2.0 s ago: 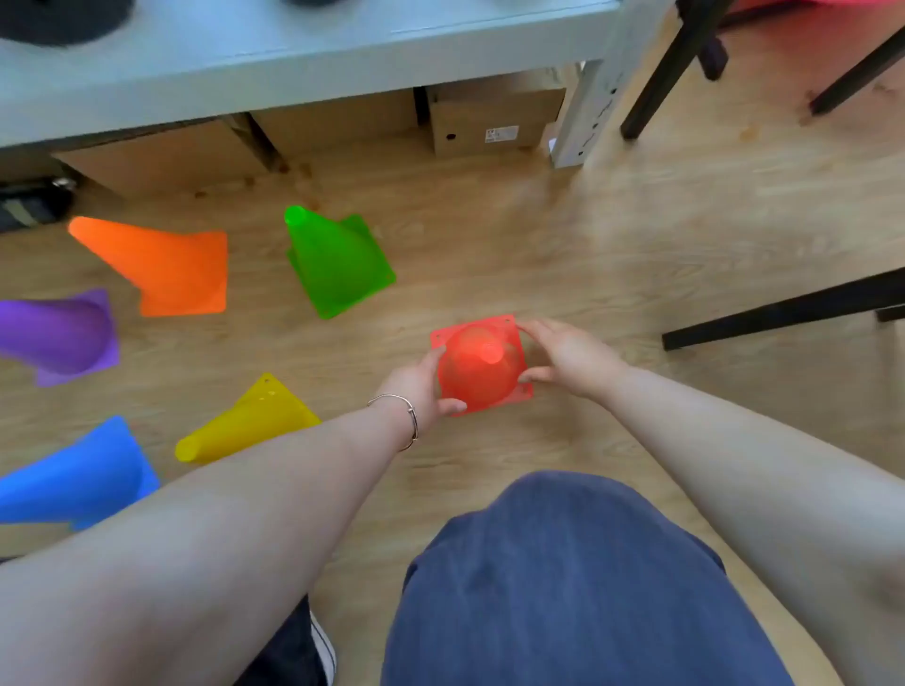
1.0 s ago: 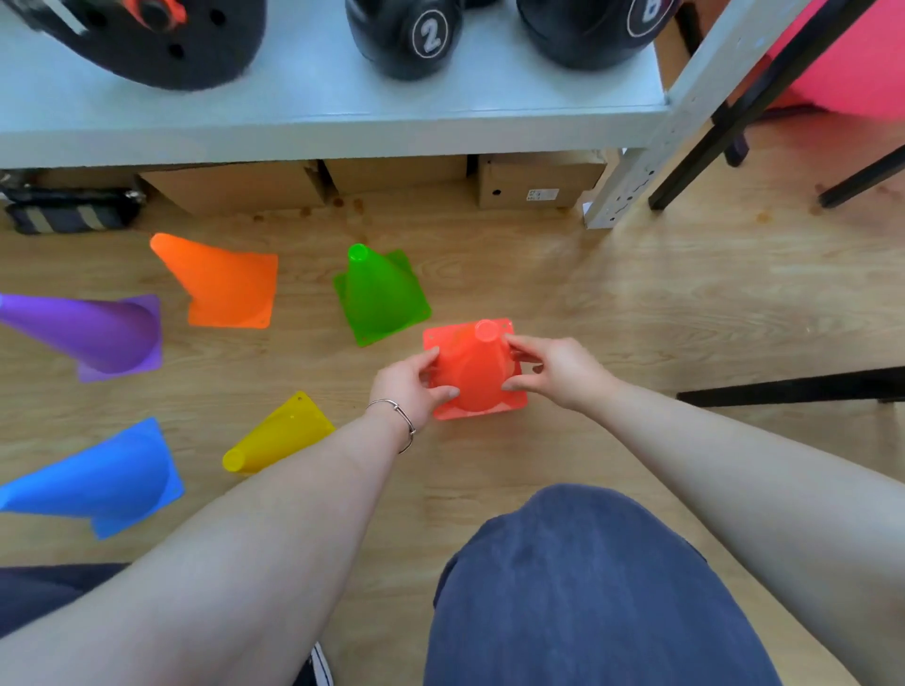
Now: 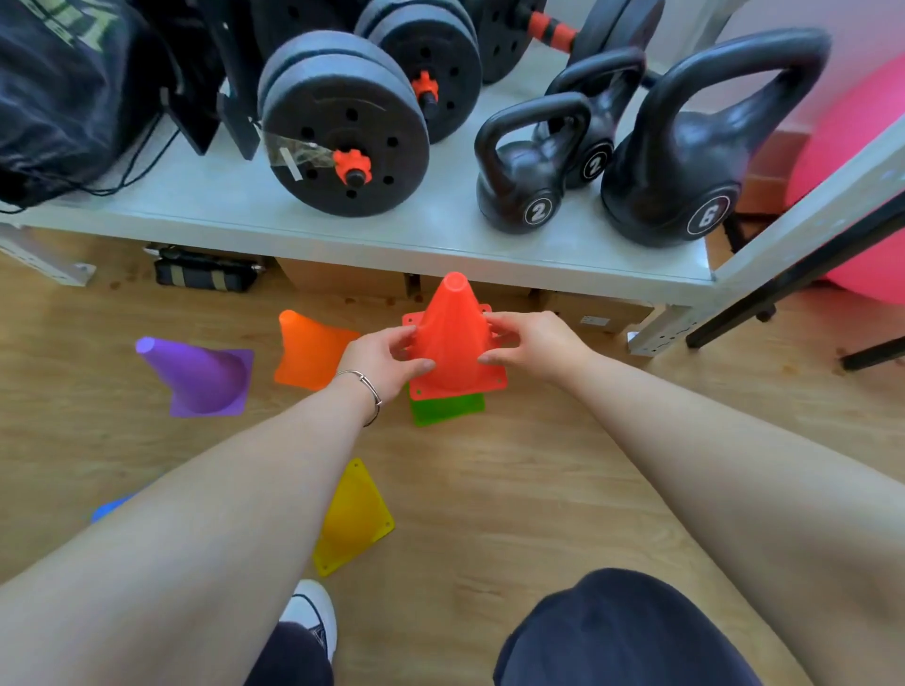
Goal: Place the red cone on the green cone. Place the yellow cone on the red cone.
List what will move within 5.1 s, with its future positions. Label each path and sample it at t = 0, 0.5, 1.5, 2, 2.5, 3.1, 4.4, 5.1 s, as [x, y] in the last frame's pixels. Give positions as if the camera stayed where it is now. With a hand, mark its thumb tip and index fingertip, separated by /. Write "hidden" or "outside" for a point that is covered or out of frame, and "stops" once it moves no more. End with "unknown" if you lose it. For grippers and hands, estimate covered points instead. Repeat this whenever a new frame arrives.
red cone: [455, 341] [448, 362] [459, 399] [510, 440] [515, 444] [506, 452] stops
left hand: [433, 366]/[417, 329] [432, 383]/[416, 354] [447, 421]/[431, 393] [495, 460]/[484, 425] [496, 464]/[485, 427] [485, 436]/[470, 405] [249, 506]/[228, 470] [333, 539]/[309, 501]
right hand: [479, 363]/[478, 318] [469, 379]/[472, 345] [489, 409]/[479, 377] [540, 462]/[538, 427] [540, 468]/[544, 432] [549, 440]/[559, 419] [365, 435]/[353, 405] [372, 513]/[351, 466]

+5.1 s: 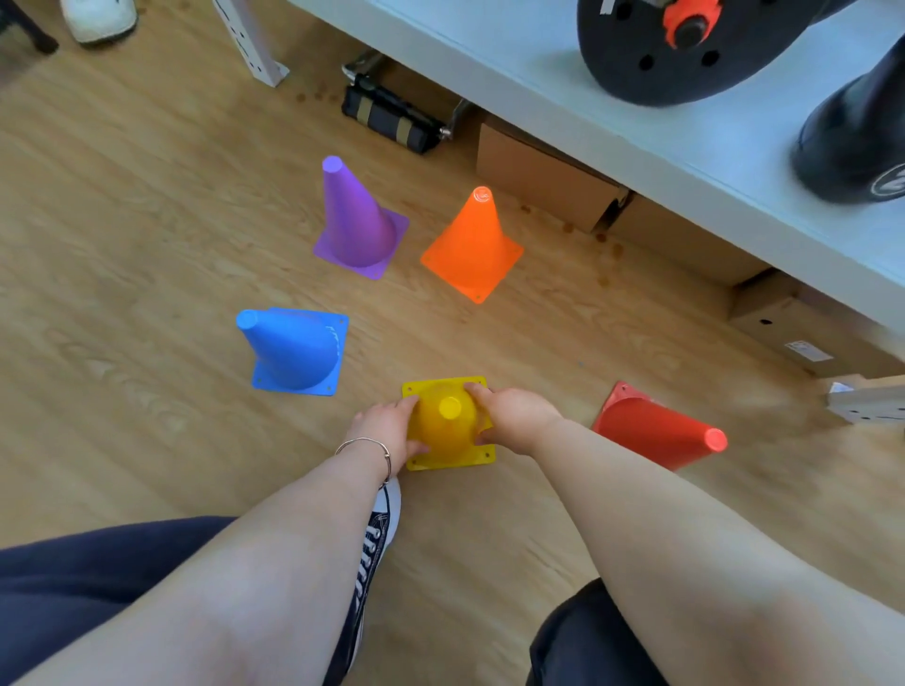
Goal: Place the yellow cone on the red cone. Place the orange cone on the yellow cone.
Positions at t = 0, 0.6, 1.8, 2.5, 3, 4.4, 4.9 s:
yellow cone: [448, 421] [579, 392] [736, 456] [677, 454] [675, 454] [660, 440] [660, 440]
left hand: [429, 444]/[414, 396] [523, 400]/[517, 336] [660, 444]/[665, 392] [634, 452]/[638, 403] [634, 443]/[633, 394] [453, 260]/[442, 196] [435, 249]/[448, 224]
right hand: [475, 439]/[469, 382] [573, 416]/[587, 343] [703, 469]/[732, 407] [666, 476]/[692, 429] [681, 479]/[706, 438] [567, 292]/[591, 239] [487, 267]/[507, 238]

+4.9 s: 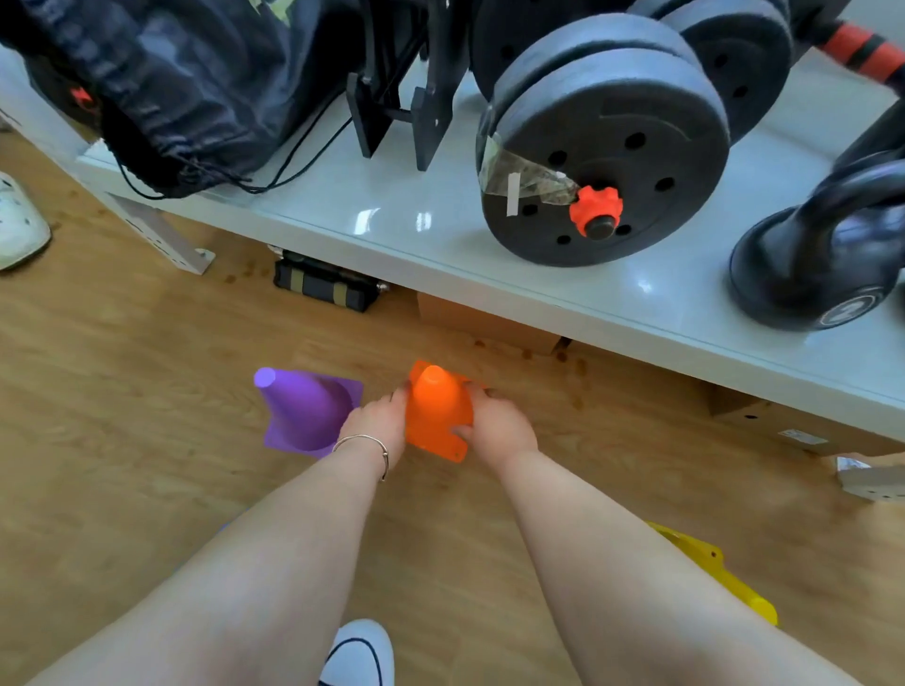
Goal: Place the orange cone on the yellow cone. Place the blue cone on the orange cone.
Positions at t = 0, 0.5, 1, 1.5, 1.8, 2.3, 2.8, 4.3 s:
orange cone: [438, 410] [467, 440] [609, 484] [778, 589] [832, 648] [738, 635] [716, 620] [677, 633]
left hand: [395, 421]/[403, 388] [436, 451]/[435, 411] [565, 491]/[570, 431] [712, 576]/[709, 495] [763, 629]/[762, 543] [689, 622]/[699, 559] [672, 619]/[669, 558] [348, 485]/[304, 407]
right hand: [454, 429]/[467, 389] [480, 461]/[494, 408] [629, 511]/[632, 434] [797, 616]/[788, 508] [842, 673]/[831, 558] [741, 656]/[746, 581] [714, 645]/[726, 574] [487, 501]/[511, 410]

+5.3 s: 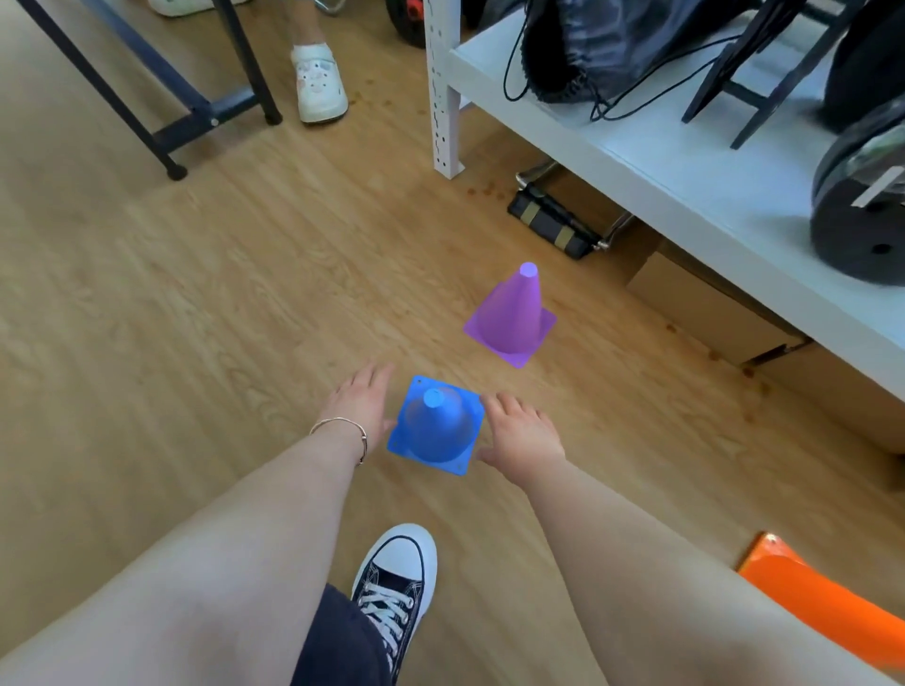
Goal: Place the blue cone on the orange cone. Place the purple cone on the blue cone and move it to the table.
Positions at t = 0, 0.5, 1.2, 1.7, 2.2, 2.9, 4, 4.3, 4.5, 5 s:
blue cone: [437, 423] [448, 428] [596, 436] [859, 525] outside [851, 641] [805, 619] [806, 607] stops
left hand: [392, 420]/[386, 363] [417, 440]/[424, 400] [557, 452]/[565, 402] [793, 522]/[809, 453] outside [822, 637]/[834, 589] [780, 611]/[791, 565] [860, 590]/[866, 538] outside outside
right hand: [478, 448]/[484, 395] [460, 455]/[479, 414] [606, 468]/[628, 412] [862, 570]/[886, 510] outside outside/[883, 654] [849, 673]/[861, 626] outside outside outside

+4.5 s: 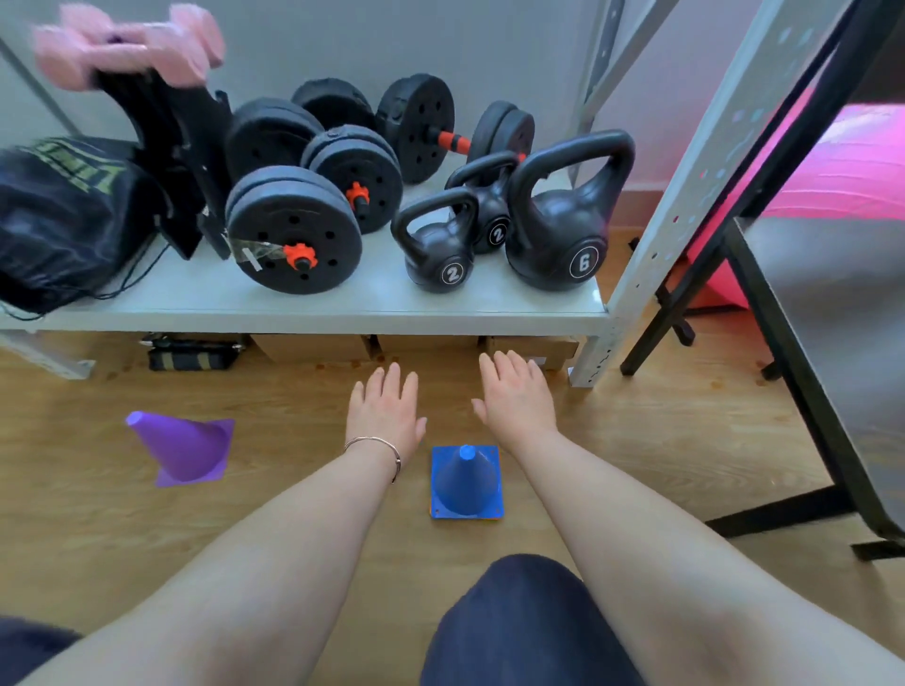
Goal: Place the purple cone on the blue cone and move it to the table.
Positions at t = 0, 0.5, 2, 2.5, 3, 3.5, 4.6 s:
purple cone: [185, 447] [185, 447] [185, 447] [185, 449] [190, 448] [240, 393] [459, 454]
left hand: [424, 415]/[409, 370] [344, 357]/[325, 308] [105, 445]/[84, 413] [160, 467]/[158, 431] [170, 466]/[177, 433] [219, 410]/[232, 377] [442, 472]/[445, 434]
right hand: [477, 402]/[487, 358] [437, 349]/[445, 310] [200, 408]/[209, 370] [194, 462]/[213, 426] [201, 453]/[211, 421] [258, 403]/[262, 374] [478, 465]/[471, 428]

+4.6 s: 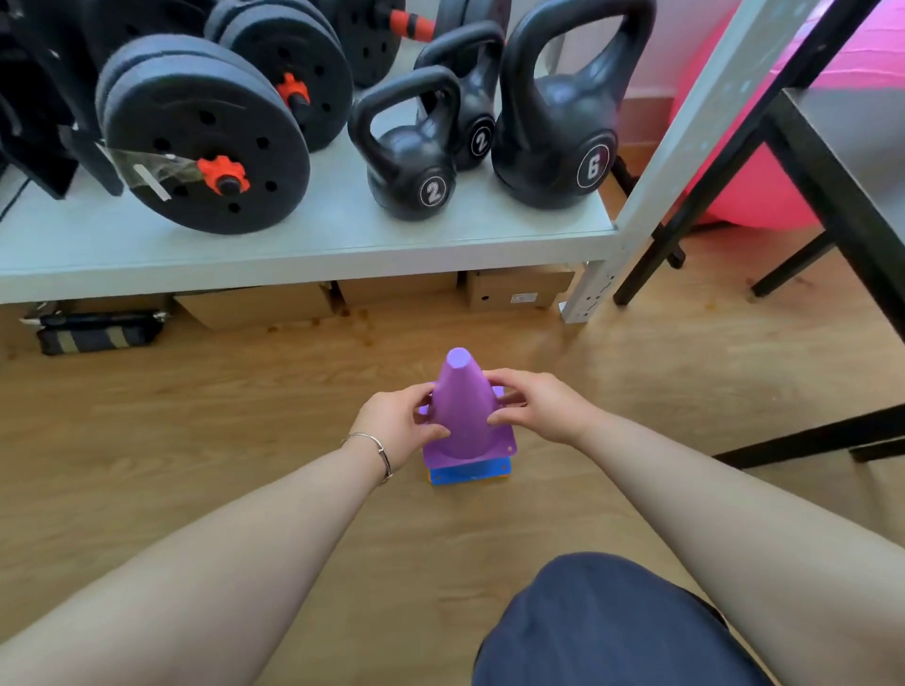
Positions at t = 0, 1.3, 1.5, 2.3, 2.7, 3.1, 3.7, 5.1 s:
purple cone: [464, 412] [467, 439] [465, 450] [452, 439] [592, 293] hidden hidden hidden
left hand: [446, 435]/[444, 391] [427, 442]/[422, 445] [422, 445]/[424, 461] [383, 433]/[404, 409] [337, 301]/[367, 303] unknown
right hand: [489, 422]/[474, 380] [500, 433]/[509, 429] [499, 442]/[496, 446] [524, 436]/[516, 439] [820, 255]/[811, 202] unknown

